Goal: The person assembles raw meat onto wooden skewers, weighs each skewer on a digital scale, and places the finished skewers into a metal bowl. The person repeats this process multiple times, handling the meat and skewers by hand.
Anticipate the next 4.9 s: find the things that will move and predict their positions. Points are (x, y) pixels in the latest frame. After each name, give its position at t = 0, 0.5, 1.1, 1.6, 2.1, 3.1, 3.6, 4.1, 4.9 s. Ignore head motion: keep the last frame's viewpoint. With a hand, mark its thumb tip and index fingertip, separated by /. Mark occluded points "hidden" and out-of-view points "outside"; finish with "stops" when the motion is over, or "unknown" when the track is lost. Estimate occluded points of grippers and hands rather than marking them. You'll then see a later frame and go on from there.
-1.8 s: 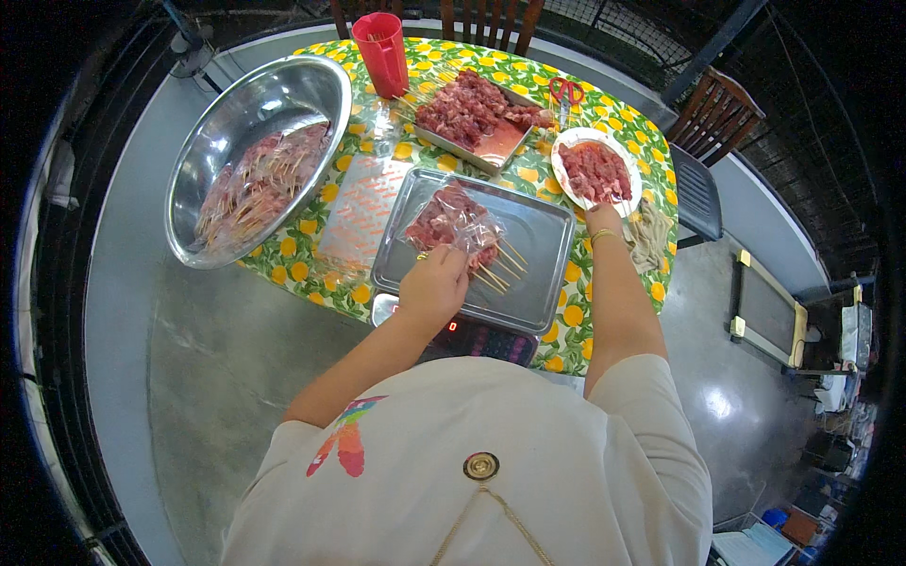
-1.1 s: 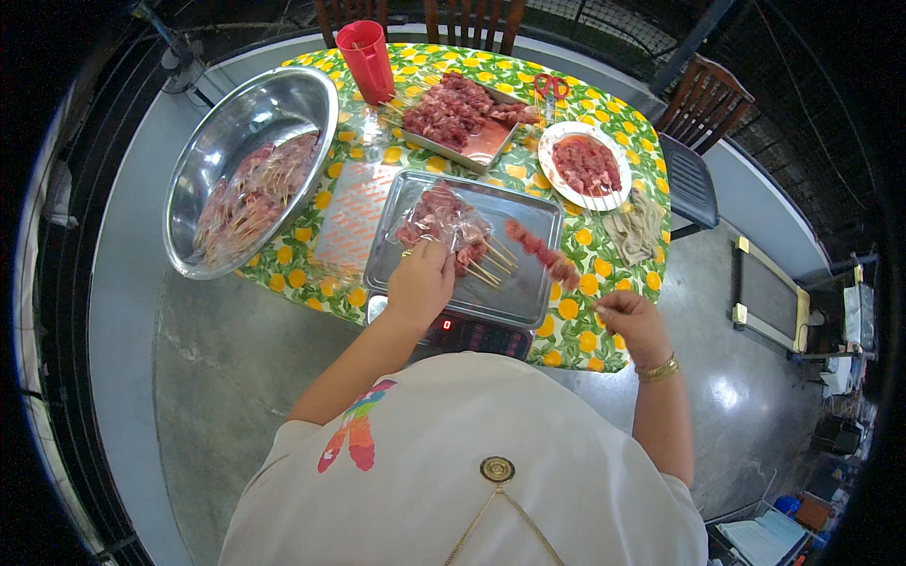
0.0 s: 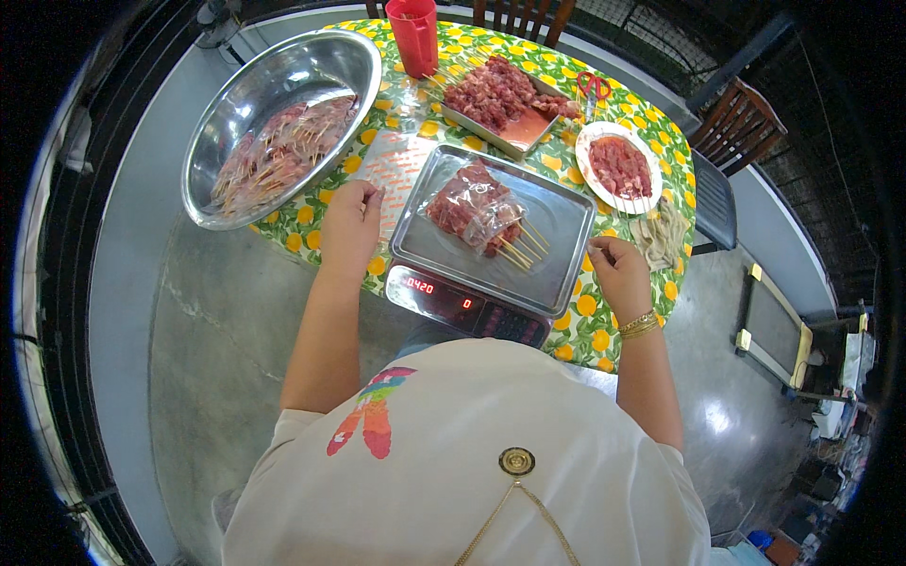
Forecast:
clear plastic bag of meat skewers: (477, 209) (477, 209) (480, 211) (501, 225) (511, 245) (504, 243) (395, 134) (278, 122) (285, 123)
left hand: (380, 193)/(372, 194) (418, 203)/(409, 203) (475, 247)/(462, 241) (473, 202)/(461, 198) (488, 207)/(480, 188) (450, 192)/(452, 192) (290, 96)/(292, 90) (219, 109)/(223, 106) (254, 135)/(258, 125)
right hand: (591, 250)/(594, 244) (588, 241)/(590, 236) (517, 206)/(513, 198) (538, 192)/(544, 198) (584, 206)/(579, 198) (539, 256)/(556, 178) (409, 77)/(406, 79) (275, 89)/(270, 89) (394, 225)/(397, 207)

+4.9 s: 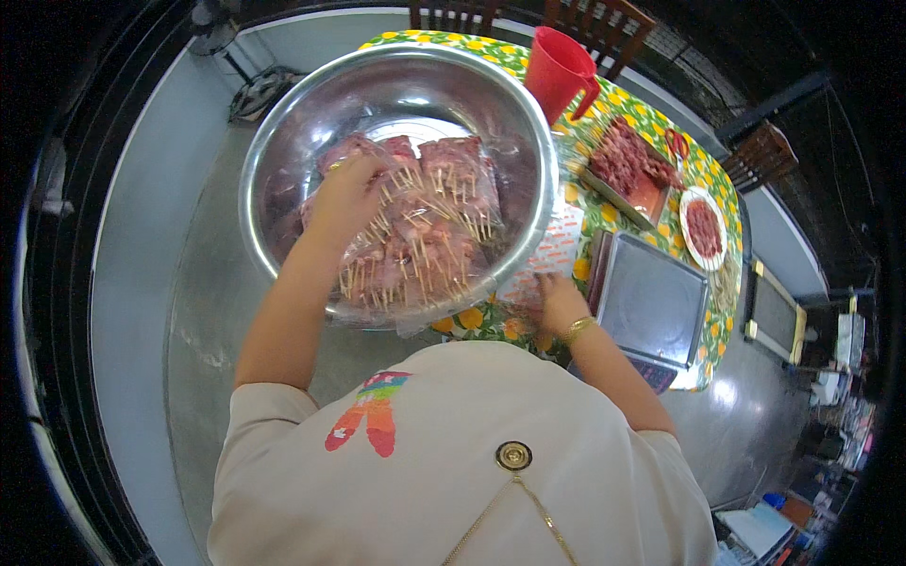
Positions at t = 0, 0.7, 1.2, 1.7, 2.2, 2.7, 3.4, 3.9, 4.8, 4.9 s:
clear plastic bag: hidden (539, 244) (534, 264) (568, 332) (654, 351) (748, 345) (739, 396) (718, 476) (692, 476) (692, 472)
left hand: (381, 188)/(385, 174) (521, 310)/(522, 302) (517, 312)/(516, 307) (593, 306)/(588, 305) (635, 256)/(624, 254) (522, 291)/(530, 284) (722, 416)/(721, 408) (696, 490)/(698, 491) (691, 460)/(699, 465) (695, 459)/(702, 464)
right hand: (544, 295)/(542, 275) (534, 281)/(535, 275) (550, 299)/(552, 290) (595, 339)/(594, 309) (695, 324)/(693, 320) (738, 382)/(733, 380) (743, 429)/(738, 425) (703, 494)/(707, 495) (667, 480)/(672, 475) (671, 478)/(675, 473)

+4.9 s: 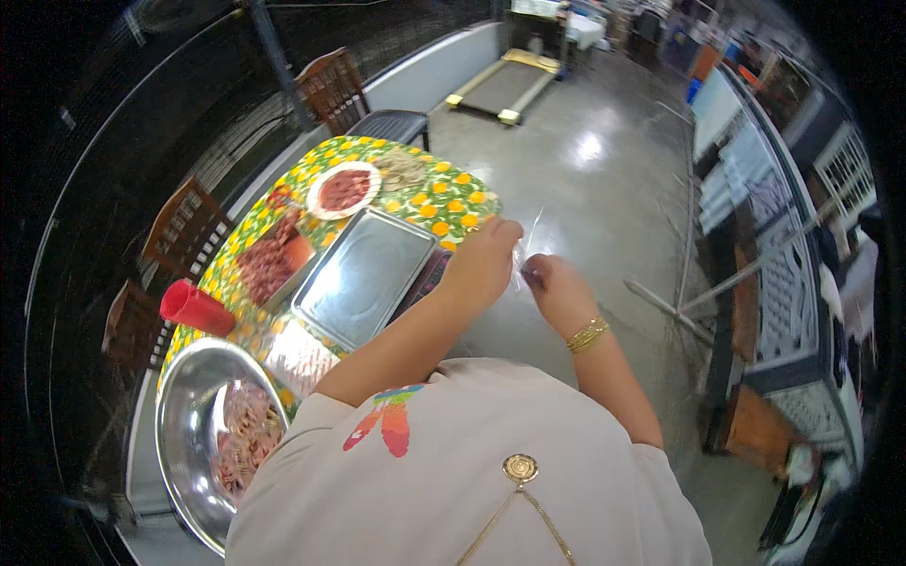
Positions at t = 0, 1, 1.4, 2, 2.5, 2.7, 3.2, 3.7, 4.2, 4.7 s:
clear plastic bag: (525, 248) (519, 217) (494, 193) (492, 216) (410, 236) (363, 252) (311, 271) (313, 265) (324, 287) (323, 336)
beige cleaning cloth: (401, 170) (401, 170) (401, 170) (401, 170) (401, 170) (401, 170) (397, 164) (420, 182) (419, 251) (408, 269)
left hand: (501, 249)/(512, 238) (495, 229)/(483, 225) (495, 249)/(501, 235) (514, 251)/(519, 231) (404, 257)/(406, 235) (343, 266)/(343, 242) (290, 306)/(287, 274) (298, 302)/(289, 271) (305, 325)/(299, 289) (304, 373)/(293, 338)
right hand: (530, 275)/(527, 269) (540, 198)/(534, 194) (535, 184)/(542, 177) (486, 253)/(468, 240) (423, 279)/(412, 273) (392, 281)/(380, 267) (417, 182)/(409, 166) (435, 191)/(424, 187) (426, 281)/(402, 273) (423, 279)/(406, 276)

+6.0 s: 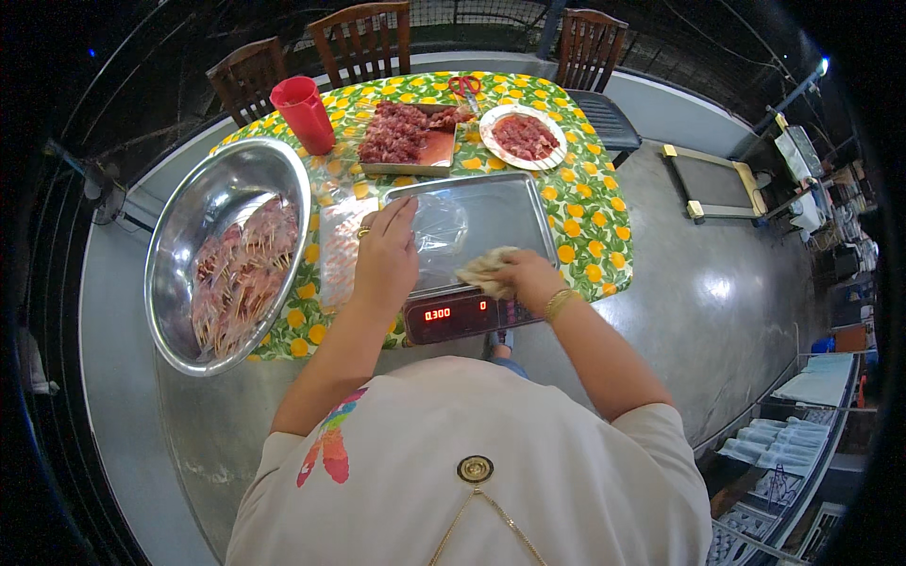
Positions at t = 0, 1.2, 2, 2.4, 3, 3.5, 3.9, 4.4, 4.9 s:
clear plastic bag: (433, 225) (478, 209) (490, 202) (474, 196) (471, 172) (495, 158) (491, 185) (455, 215) (452, 207)
beige cleaning cloth: (490, 270) (589, 219) stops
bunch of raw meat skewers: (538, 136) (538, 136) (533, 133) (535, 136) (534, 130) (551, 171) (524, 177) (464, 203) (462, 200)
left hand: (408, 236)/(415, 200) (457, 243)/(466, 216) (464, 231)/(474, 202) (445, 210)/(459, 187) (442, 175)/(453, 152) (474, 166)/(484, 146) (490, 213)/(509, 190) (456, 270)/(471, 248) (469, 247)/(479, 231)
right hand: (501, 284)/(490, 269) (566, 153)/(566, 155) (552, 154)/(558, 153) (556, 169)/(558, 168) (544, 163)/(542, 165) (597, 239)/(585, 240) (550, 229)/(541, 231) (507, 248)/(508, 243) (515, 208)/(516, 207)

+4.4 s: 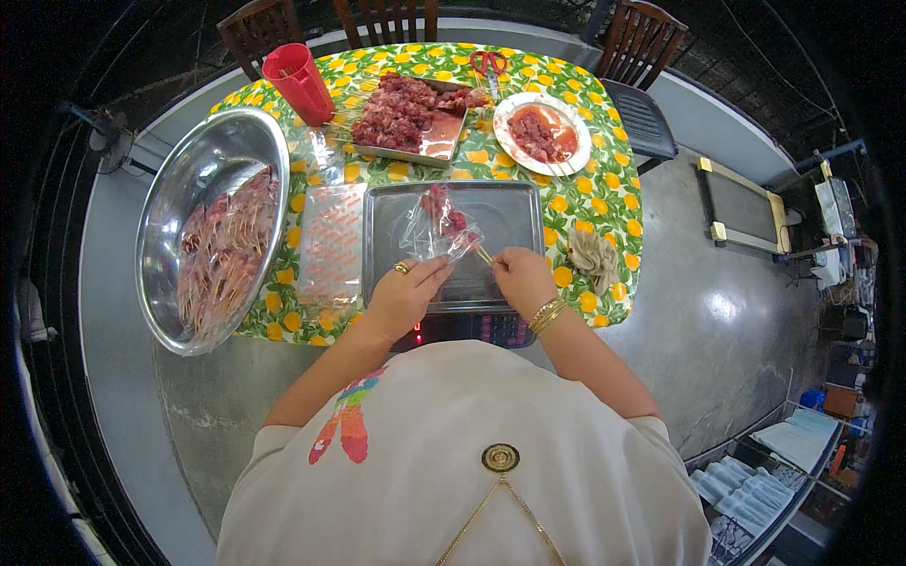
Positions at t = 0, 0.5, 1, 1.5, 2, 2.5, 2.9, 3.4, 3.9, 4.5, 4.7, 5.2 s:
clear plastic bag: (439, 226) (437, 217) (458, 202) (439, 206) (448, 232) (437, 237) (439, 238) (442, 233) (484, 217) (466, 222) (460, 223) (457, 231)
beige cleaning cloth: (593, 259) (593, 259) (586, 264) (519, 265) (590, 241) (607, 239) stops
bunch of raw meat skewers: (447, 219) (445, 214) (462, 204) (441, 206) (454, 233) (450, 235) (451, 236) (453, 234) (485, 221) hidden hidden hidden
bunch of raw meat skewers: (535, 134) (535, 134) (535, 134) (535, 134) (535, 134) (535, 134) (535, 135) (544, 136) (580, 221) (515, 257) (476, 233) hidden
left hand: (432, 287)/(450, 267) (449, 265)/(462, 250) (424, 193)/(439, 175) (401, 198)/(419, 177) (448, 272)/(473, 252) (425, 304)/(436, 290) (429, 299)/(440, 284) (437, 280)/(449, 260) (463, 213)/(487, 189) (482, 246)/(505, 230) (477, 266)/(498, 246) (460, 296)/(469, 279)
right hand: (495, 266)/(498, 259) (513, 222)/(516, 219) (586, 269)/(583, 248) (530, 309)/(524, 296) (600, 240)/(595, 233) (553, 173)/(559, 168) (546, 175)/(552, 176) (555, 166)/(564, 170) (614, 278)/(611, 279) (547, 290)/(537, 291) (508, 273)/(512, 271) (531, 249)/(537, 250)

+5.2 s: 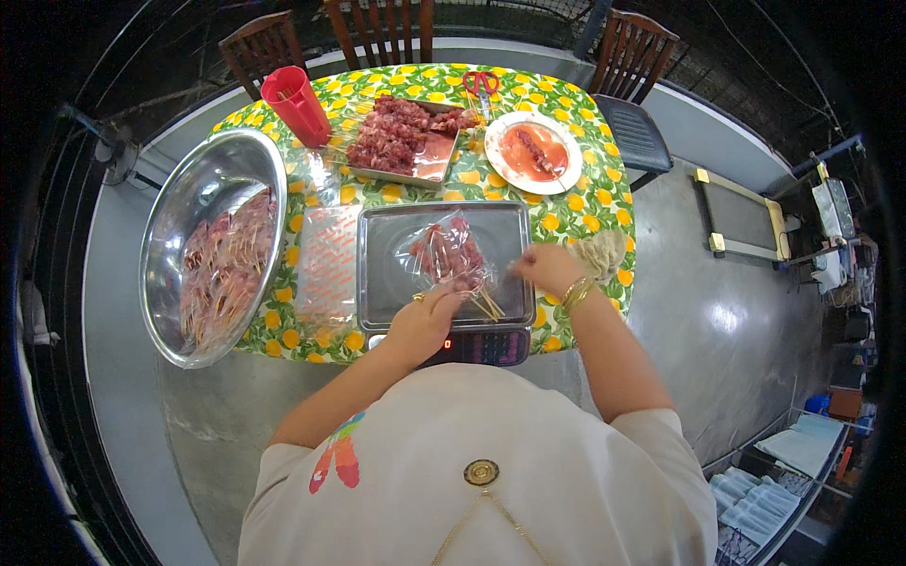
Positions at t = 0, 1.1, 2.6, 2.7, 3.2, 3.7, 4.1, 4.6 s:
raw meat skewer: (535, 151) (538, 152) (463, 269) hidden hidden hidden hidden hidden
left hand: (451, 315)/(459, 298) (448, 321)/(465, 295) (456, 323)/(469, 304) (457, 320)/(459, 301) (468, 310)/(460, 299) (458, 314)/(457, 307) (457, 323)/(459, 312) (355, 338)/(350, 330)
right hand: (522, 268)/(528, 268) (549, 190)/(550, 191) (507, 310)/(510, 303) (520, 288)/(525, 280) (511, 279)/(517, 276) (513, 289)/(522, 293) (508, 290)/(516, 290) (502, 137)/(501, 127)

